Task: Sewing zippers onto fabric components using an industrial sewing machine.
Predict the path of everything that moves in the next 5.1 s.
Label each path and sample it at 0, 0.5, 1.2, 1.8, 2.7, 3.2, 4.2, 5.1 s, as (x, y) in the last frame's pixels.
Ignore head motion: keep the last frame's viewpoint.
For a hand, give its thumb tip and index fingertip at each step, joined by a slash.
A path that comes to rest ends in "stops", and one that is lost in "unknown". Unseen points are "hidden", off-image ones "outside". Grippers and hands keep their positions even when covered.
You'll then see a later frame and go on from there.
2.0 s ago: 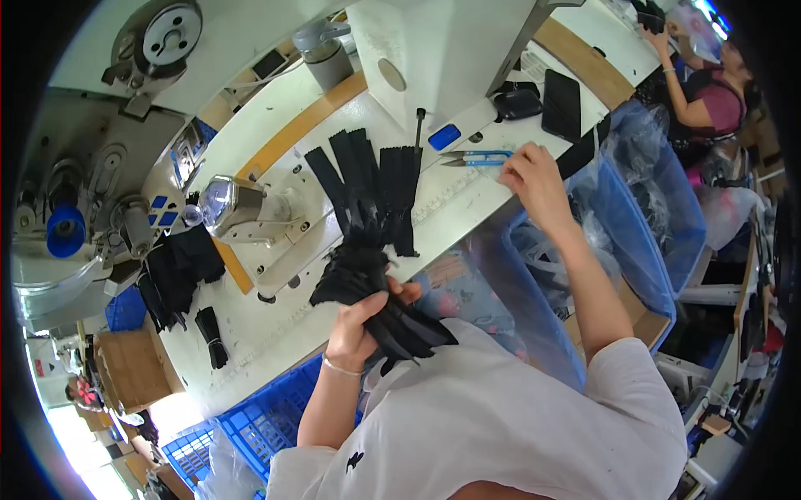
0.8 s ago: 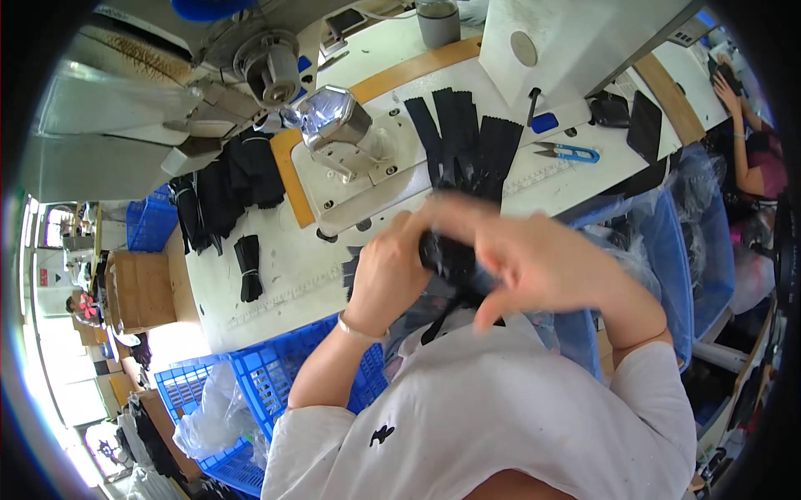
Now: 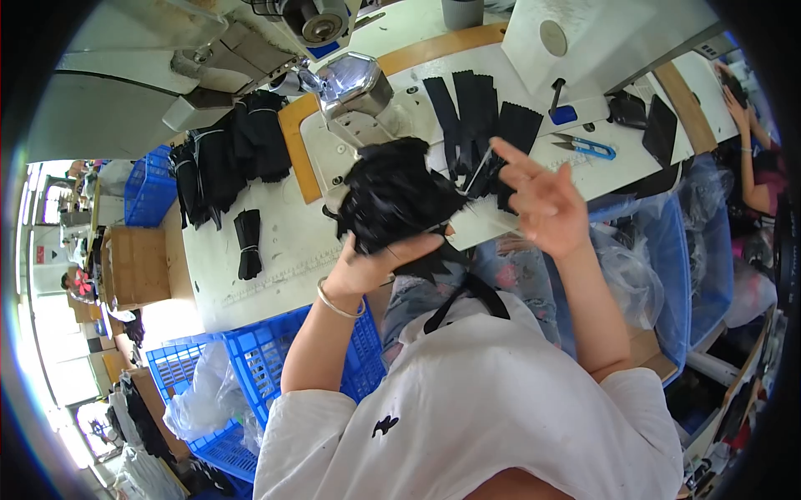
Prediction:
large bundle of black zippers: (396, 206) (370, 245) (189, 174) stops
white elastic tie: (477, 172) (344, 243) hidden hidden hidden hidden hidden hidden
small stack of black fabric strips: (248, 244) (248, 244) (248, 244) (282, 235) (456, 226) (448, 264) (369, 213) (369, 213)
clear plastic bag: (626, 278) (626, 278) (626, 278) (626, 278) (626, 278) (626, 278) (626, 264) (589, 270)
left hand: (436, 242)/(437, 208) (394, 249)/(384, 211) (184, 159)/(162, 163) (273, 241)/(288, 235) (461, 241)/(463, 199) (463, 285)/(462, 263) (555, 268)/(559, 233) (595, 258)/(595, 255)
right hand: (568, 155)/(497, 143) (402, 309)/(376, 252) (460, 282)/(448, 273) (407, 267)/(395, 260) (483, 245)/(488, 228) (475, 299)/(479, 290) (632, 281)/(635, 272) (575, 257)/(583, 251)

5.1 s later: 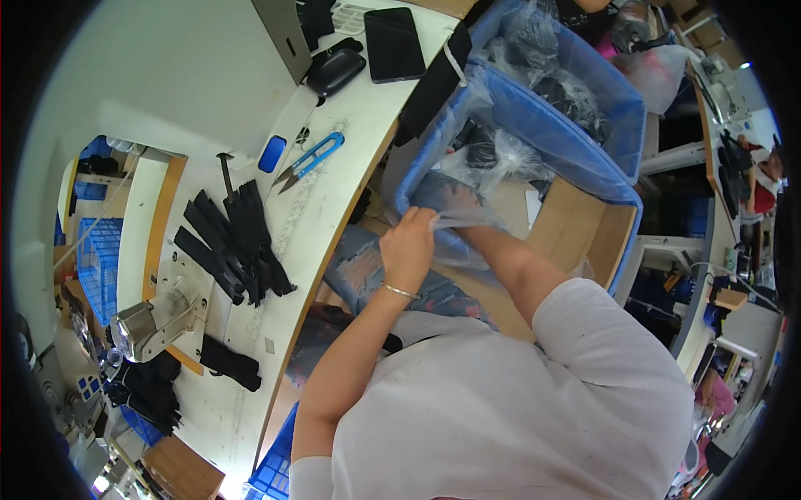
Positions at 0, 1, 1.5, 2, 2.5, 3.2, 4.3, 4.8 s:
clear plastic bag: (457, 215) (484, 216) (468, 206) (491, 227) (484, 206) (425, 267) stops
loose bunch of black zippers: hidden hidden (480, 225) (558, 176) (639, 126) (207, 248) (199, 252) (174, 298)
left hand: (431, 222)/(431, 216) (446, 209)/(449, 194) (432, 211)/(435, 197) (450, 227)/(435, 202) (535, 267)/(517, 218) (200, 273)/(190, 257) (250, 239)/(211, 206) (234, 272)/(210, 239)
right hand: (446, 204)/(450, 192) (473, 213)/(464, 208) (505, 221)/(480, 196) (571, 146)/(569, 125) (679, 62)/(659, 30) (183, 233)/(178, 212) (230, 243)/(234, 227) (150, 217)/(155, 222)

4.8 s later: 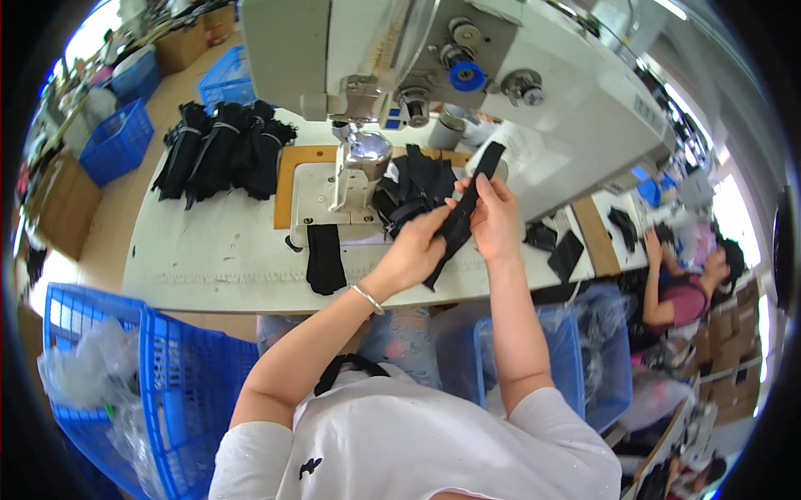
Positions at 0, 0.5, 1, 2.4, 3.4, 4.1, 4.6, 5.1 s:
black zipper: (466, 206) (530, 219) (376, 306) (367, 268) (322, 240) (330, 228) (347, 199) (349, 191)
black fabric strip: hidden hidden hidden (308, 245) (314, 242) (323, 227) (341, 197) (343, 190)
left hand: (443, 244)/(454, 218) (464, 209)/(487, 197) (369, 275)/(384, 281) (307, 247)/(307, 253) (329, 259)/(333, 273) (331, 228)/(333, 244) (345, 193)/(341, 211) (352, 173)/(348, 189)
right hand: (482, 176)/(473, 178) (543, 200)/(539, 177) (400, 345)/(383, 329) (380, 289)/(385, 288) (344, 271)/(346, 279) (349, 263)/(347, 276) (360, 247)/(359, 259) (357, 227)/(354, 236)

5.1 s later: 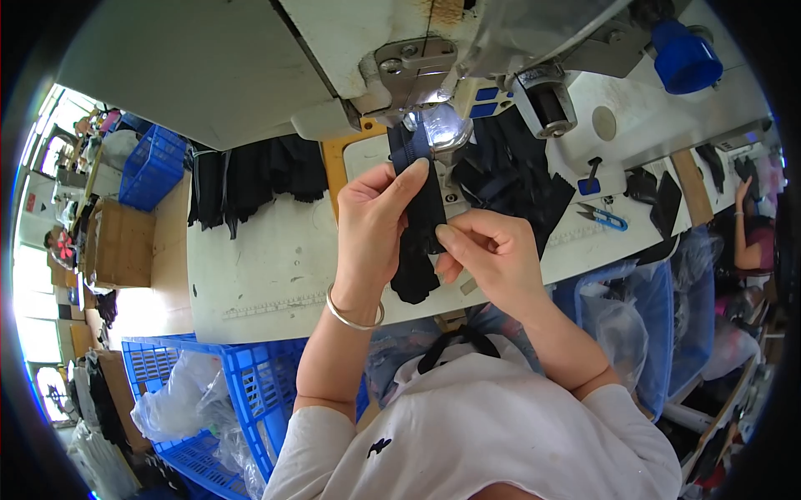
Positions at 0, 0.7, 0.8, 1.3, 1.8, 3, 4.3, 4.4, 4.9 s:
black zipper: (421, 187) (415, 177) (415, 170) (404, 143) (389, 143) (341, 233) stops
black zipper: hidden hidden hidden hidden hidden (554, 155) (464, 263) (466, 263) (460, 244)
black fabric strip: (412, 187) (405, 178) (404, 172) hidden hidden hidden hidden hidden hidden
left hand: (418, 162)/(417, 185) (412, 186)/(412, 214) (412, 180)/(409, 212) (386, 117)/(394, 125) (367, 110)/(374, 128) (443, 247)/(442, 217) (468, 269)/(465, 301) (461, 267)/(453, 301) (420, 277)/(400, 271)
right hand: (442, 236)/(439, 245) (437, 223)/(436, 231) (437, 219)/(437, 230) (437, 175)/(435, 189) (540, 233)/(534, 233) (562, 160)/(561, 137) (483, 309)/(483, 296) (485, 310)/(485, 303) (480, 288)/(476, 273)

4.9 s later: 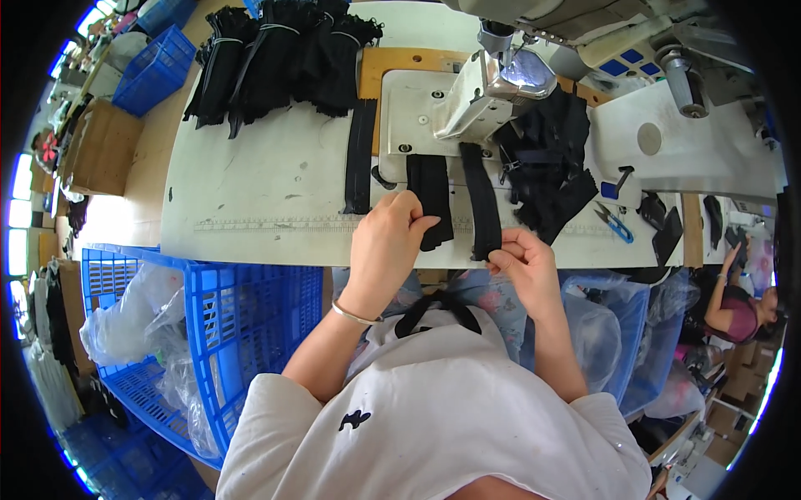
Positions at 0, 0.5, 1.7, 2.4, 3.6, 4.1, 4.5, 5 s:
black zipper: (482, 203) (472, 209) (440, 177) (435, 166) (487, 117) (483, 110) (487, 98) (469, 78)
black fabric strip: (417, 190) (417, 193) (431, 178) (425, 167) (476, 118) (471, 105) (474, 91) hidden
left hand: (433, 225)/(414, 213) (431, 222)/(412, 210) (440, 213)/(439, 224) (453, 208)/(451, 217) (494, 81)/(494, 102) (483, 114)/(477, 149) (480, 87)/(469, 124) (463, 40)/(465, 48)
right hand: (492, 253)/(491, 237) (487, 255)/(489, 253) (456, 235)/(460, 236) (463, 229)/(458, 236) (493, 175)/(492, 186) (493, 162)/(491, 171) (497, 132)/(494, 152) (505, 181)/(498, 195)

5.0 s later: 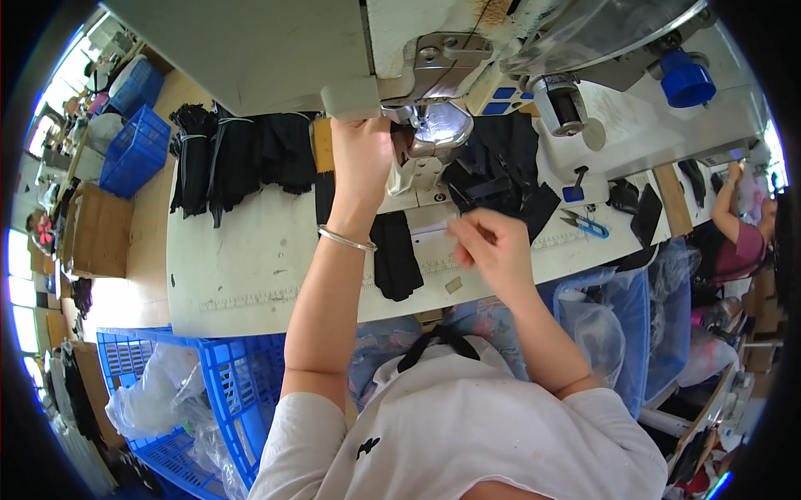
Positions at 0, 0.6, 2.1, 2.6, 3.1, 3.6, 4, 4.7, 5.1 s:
black zipper: (400, 137) (328, 199) (335, 233) stops
black zipper: hidden hidden (489, 250) (440, 261) (439, 256) (377, 223) (382, 226) (392, 230) (408, 183)
black fabric strip: hidden hidden hidden hidden (377, 245) (369, 228) (373, 230) (384, 231) (399, 183)
left hand: (389, 102)/(392, 109) (330, 212)/(327, 235) (487, 249)/(483, 274) (423, 264)/(399, 262) (392, 263)/(378, 265) (394, 259)/(401, 260) (408, 259)/(407, 274) (405, 240)/(399, 260) (409, 178)/(407, 199)
right hand: (457, 223)/(455, 236) (516, 159)/(524, 142) (492, 290)/(495, 264) (484, 312)/(476, 294) (472, 295)/(469, 290) (423, 276)/(425, 273) (424, 271)/(428, 272) (426, 273)/(428, 280) (436, 247)/(444, 252)

